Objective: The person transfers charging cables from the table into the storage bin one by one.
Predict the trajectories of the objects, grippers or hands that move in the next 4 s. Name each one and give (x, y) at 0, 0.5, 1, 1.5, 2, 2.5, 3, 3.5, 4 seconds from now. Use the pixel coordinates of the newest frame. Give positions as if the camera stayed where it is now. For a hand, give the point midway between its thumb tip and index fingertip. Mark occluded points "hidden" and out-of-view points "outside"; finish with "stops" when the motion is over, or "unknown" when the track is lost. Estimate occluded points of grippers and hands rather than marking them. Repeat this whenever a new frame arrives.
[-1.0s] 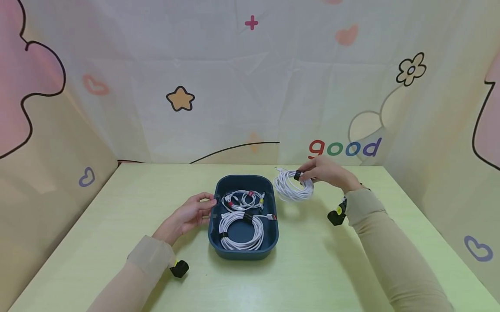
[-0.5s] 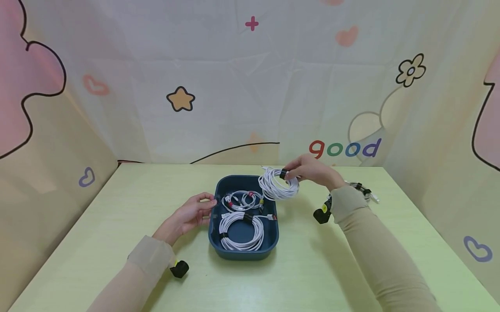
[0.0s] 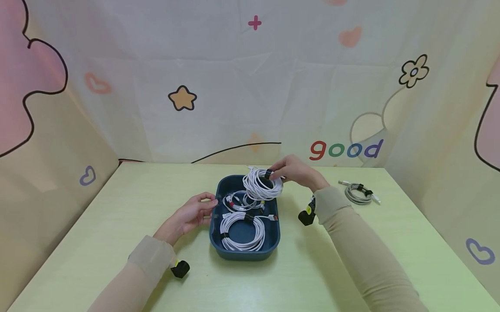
white coiled cable with black strap: (262, 185) (246, 198) stops
grey coiled cable with black strap: (359, 193) (359, 193) (359, 193) (356, 192) (354, 197) (348, 194) (338, 191) (324, 185) (312, 183)
right hand: (270, 174) (263, 168) (320, 163) (352, 183) (359, 194) (352, 186) (342, 185) (329, 179) (318, 177)

